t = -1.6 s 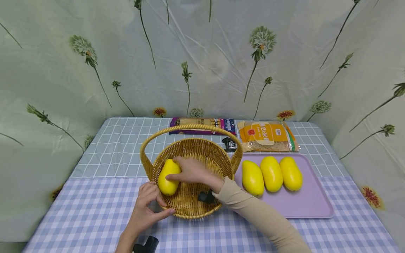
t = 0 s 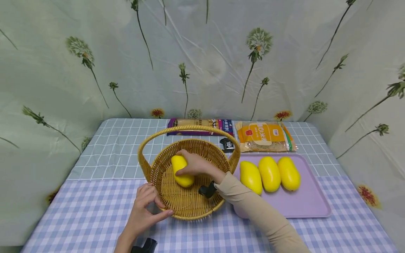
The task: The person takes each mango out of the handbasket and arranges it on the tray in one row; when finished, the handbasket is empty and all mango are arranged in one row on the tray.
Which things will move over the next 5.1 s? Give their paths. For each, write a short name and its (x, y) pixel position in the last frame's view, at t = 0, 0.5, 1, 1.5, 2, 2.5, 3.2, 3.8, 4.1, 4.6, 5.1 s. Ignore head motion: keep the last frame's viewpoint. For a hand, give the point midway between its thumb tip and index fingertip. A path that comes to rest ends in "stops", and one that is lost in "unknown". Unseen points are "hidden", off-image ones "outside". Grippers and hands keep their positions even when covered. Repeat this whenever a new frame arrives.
yellow mango: (182, 171) (186, 171) (191, 170) (193, 168) (191, 165) (200, 167) (250, 168) (296, 156) (308, 157) (312, 162) (313, 169)
right hand: (174, 165) (179, 165) (184, 166) (186, 163) (187, 160) (200, 165) (252, 165) (301, 153) (313, 156) (319, 161) (321, 169)

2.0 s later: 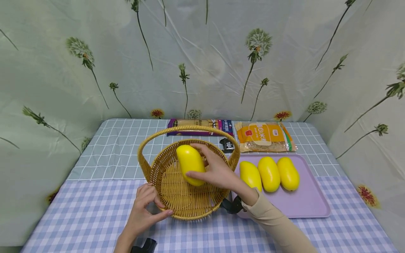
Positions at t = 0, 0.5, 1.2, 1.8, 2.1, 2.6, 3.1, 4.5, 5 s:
yellow mango: (191, 165) (200, 167) (249, 168) (296, 156) (307, 157) (312, 162) (312, 169) (308, 174) (308, 174)
right hand: (187, 160) (200, 165) (252, 165) (301, 154) (313, 156) (319, 162) (320, 169) (315, 172) (318, 172)

